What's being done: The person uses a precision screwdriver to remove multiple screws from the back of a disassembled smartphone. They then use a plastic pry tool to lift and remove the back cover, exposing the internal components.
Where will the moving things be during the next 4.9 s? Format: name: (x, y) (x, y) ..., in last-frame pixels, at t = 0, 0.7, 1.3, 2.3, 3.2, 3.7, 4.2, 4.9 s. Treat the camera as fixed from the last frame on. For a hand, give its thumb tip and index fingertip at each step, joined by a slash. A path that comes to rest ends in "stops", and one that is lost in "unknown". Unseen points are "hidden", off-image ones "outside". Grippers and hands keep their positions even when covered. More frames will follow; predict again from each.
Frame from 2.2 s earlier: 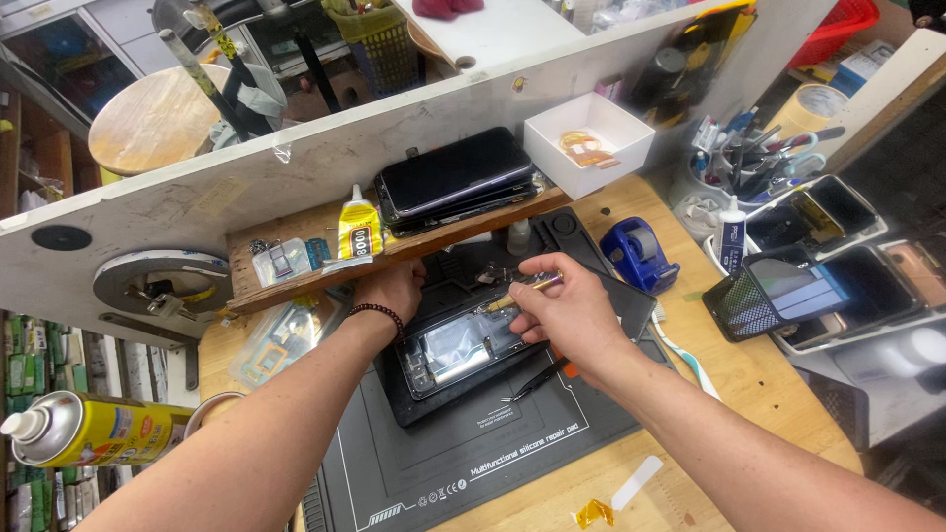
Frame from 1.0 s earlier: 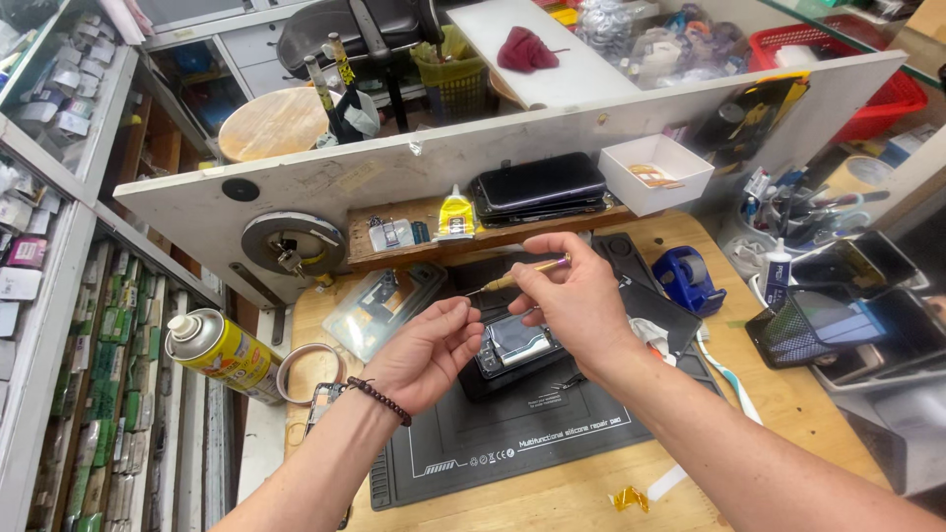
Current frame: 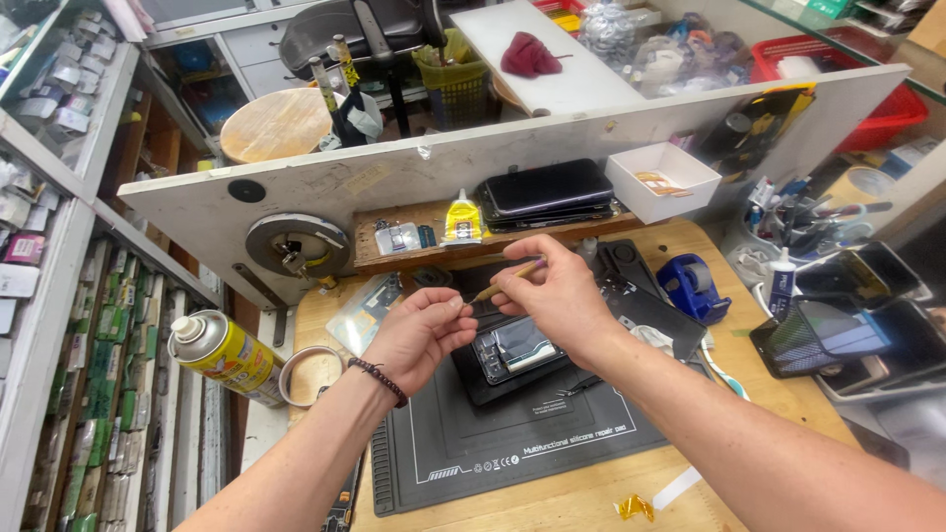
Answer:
gold precision screwdriver: (507, 282) (503, 286) (491, 292) (467, 299) hidden hidden hidden hidden
left hand: (452, 301)/(454, 297) (445, 302)/(448, 303) (454, 315)/(454, 301) (453, 344)/(459, 296) (494, 379)/(461, 336) stops
right hand: (500, 277)/(505, 256) (496, 281)/(501, 264) (488, 293)/(489, 273) (471, 303)/(458, 282) (455, 309)/(443, 290) (461, 316)/(463, 295) (460, 315)/(454, 293) (454, 310)/(440, 280)

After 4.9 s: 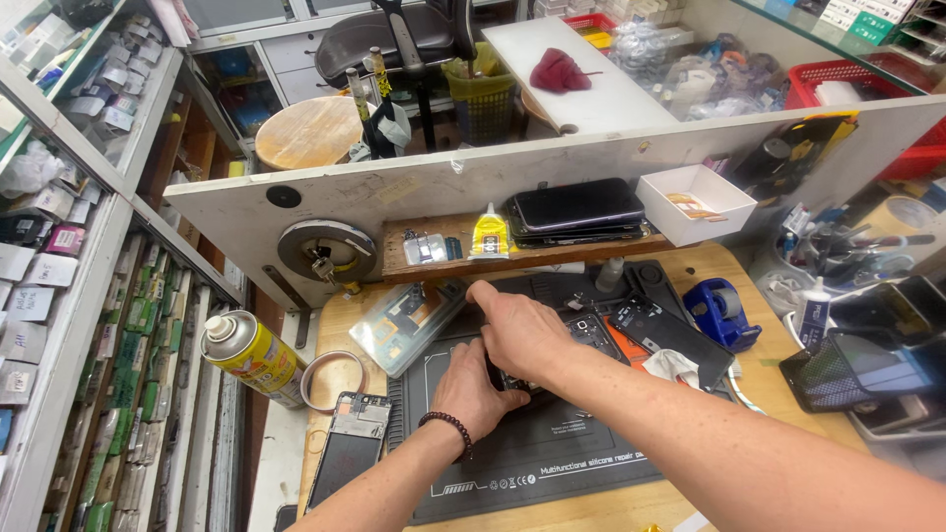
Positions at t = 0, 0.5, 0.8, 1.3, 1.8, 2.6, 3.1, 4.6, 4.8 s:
gold precision screwdriver: hidden (530, 310) (599, 337) (635, 321) (636, 322) (588, 299) (557, 319) (514, 332) (512, 328)
left hand: (526, 404)/(493, 355) (524, 405)/(486, 351) (534, 410)/(502, 355) (530, 292)/(531, 287) (531, 293)/(534, 289) (506, 316)/(506, 308) (489, 338)/(497, 324) (514, 402)/(491, 345) (512, 400)/(490, 343)
right hand: (489, 326)/(476, 295) (522, 309)/(533, 284) (589, 332)/(599, 315) (631, 313)/(635, 304) (629, 318)/(635, 307) (581, 291)/(587, 272) (551, 313)/(559, 293) (513, 342)/(505, 319) (513, 341)/(502, 316)

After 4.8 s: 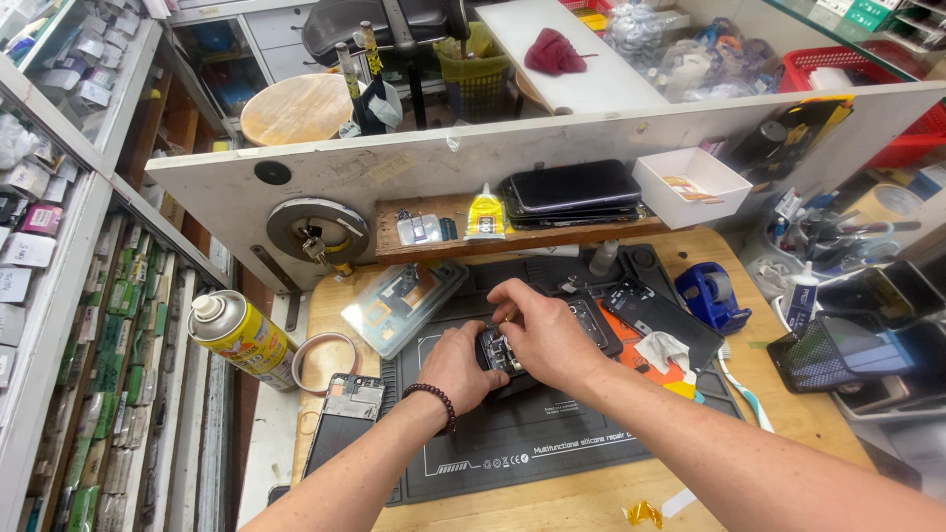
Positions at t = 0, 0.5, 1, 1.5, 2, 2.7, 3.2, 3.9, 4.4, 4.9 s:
gold precision screwdriver: (507, 312) hidden hidden hidden hidden hidden (608, 324) (618, 300) (624, 300) (616, 296)
left hand: (505, 383)/(483, 327) (504, 384)/(485, 327) (503, 380)/(485, 344) (505, 382)/(488, 336) (505, 382)/(488, 336) (505, 385)/(483, 334) (499, 300)/(499, 295) (525, 270)/(528, 268) stops
right hand: (507, 325)/(496, 300) (484, 336)/(483, 308) (482, 324)/(469, 303) (486, 320)/(491, 309) (488, 318)/(491, 306) (487, 327)/(485, 296) (610, 317)/(612, 307) (622, 290)/(620, 286) (629, 292)/(625, 288) (620, 287)/(617, 283)

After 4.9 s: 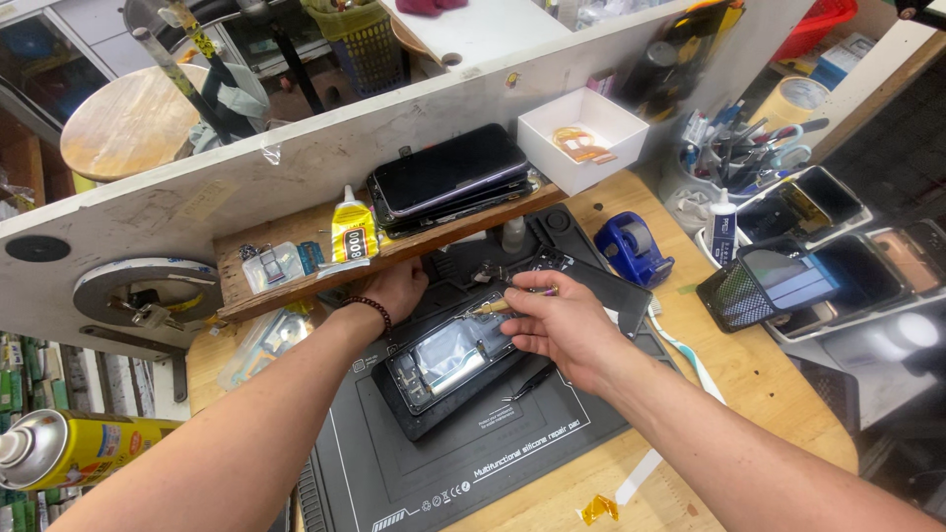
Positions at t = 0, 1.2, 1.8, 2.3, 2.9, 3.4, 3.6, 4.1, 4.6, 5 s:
gold precision screwdriver: (513, 301) (451, 339) (429, 365) (397, 382) (385, 396) hidden hidden hidden hidden hidden
left hand: (423, 276)/(420, 276) (371, 368)/(379, 352) (358, 391)/(365, 374) (368, 426)/(377, 363) (408, 451)/(378, 378) (401, 444)/(379, 389) (402, 440)/(381, 387) (399, 442)/(377, 385) (398, 444)/(379, 384) (398, 446)/(372, 377)
right hand: (513, 293)/(514, 284) (440, 341)/(450, 302) (417, 368)/(427, 326) (391, 401)/(377, 369) (389, 413)/(372, 384) (371, 408)/(345, 382) (373, 417)/(352, 394) (373, 413)/(348, 390) (370, 419)/(342, 381) (371, 407)/(372, 376)

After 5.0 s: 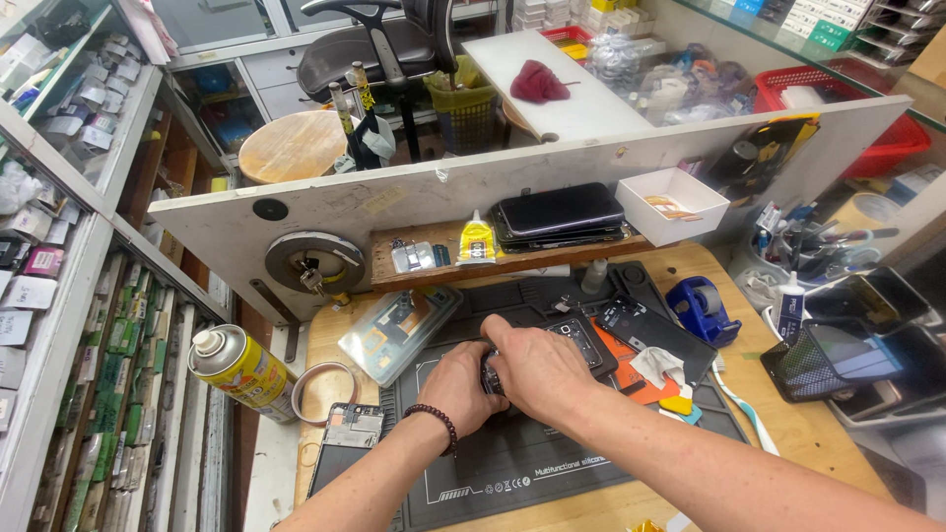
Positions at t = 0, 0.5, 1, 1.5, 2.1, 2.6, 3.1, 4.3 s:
gold precision screwdriver: hidden hidden (574, 351) (625, 325) (625, 319) (583, 331) (545, 325) (553, 329)
left hand: (503, 405)/(489, 349) (508, 404)/(493, 359) (513, 382)/(489, 343) (512, 298)/(510, 294) (521, 301)/(513, 301) (505, 342)/(496, 333) (475, 347)/(478, 340) (487, 348)/(490, 345)
right hand: (498, 361)/(499, 340) (494, 363)/(482, 337) (564, 349)/(570, 329) (617, 322)/(618, 309) (620, 310)/(621, 300) (578, 325)/(582, 306) (542, 317)/(548, 295) (549, 322)/(551, 301)

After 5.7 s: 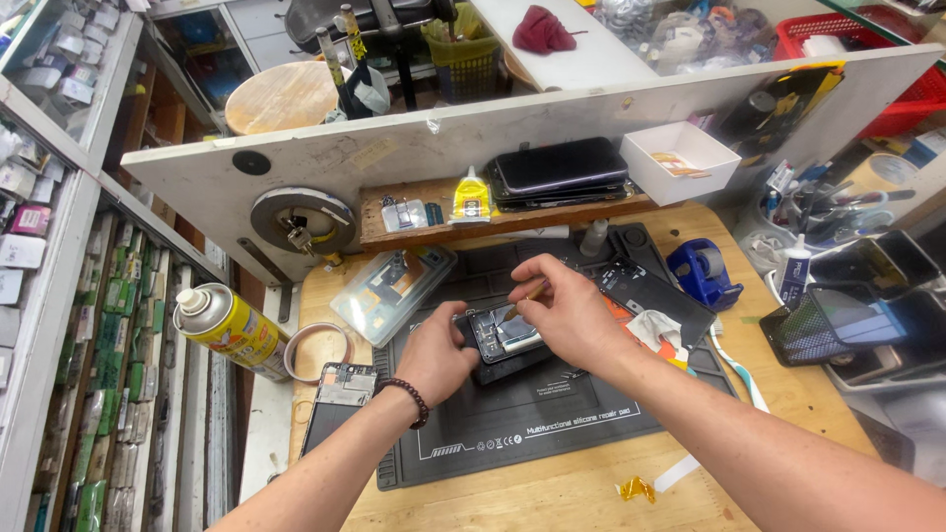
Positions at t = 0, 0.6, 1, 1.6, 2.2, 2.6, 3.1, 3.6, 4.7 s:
gold precision screwdriver: (526, 299) (485, 305) hidden hidden hidden hidden (501, 308) (574, 291) (578, 276)
opened smartphone with exposed silver battery: (520, 327) (528, 316) (524, 315) (529, 311) (527, 312) (526, 311) (516, 317) (537, 316) (537, 316)
left hand: (475, 350)/(460, 307) (489, 358)/(466, 304) (489, 358)/(465, 305) (491, 349)/(467, 301) (492, 354)/(468, 304) (492, 349)/(467, 303) (482, 358)/(462, 303) (487, 271)/(489, 267) (501, 288)/(496, 280)
right hand: (520, 303)/(518, 277) (484, 311)/(478, 291) (464, 310)/(471, 278) (461, 310)/(471, 291) (469, 311)/(470, 292) (464, 305)/(449, 275) (496, 302)/(498, 281) (575, 279)/(576, 271) (581, 264)/(582, 253)

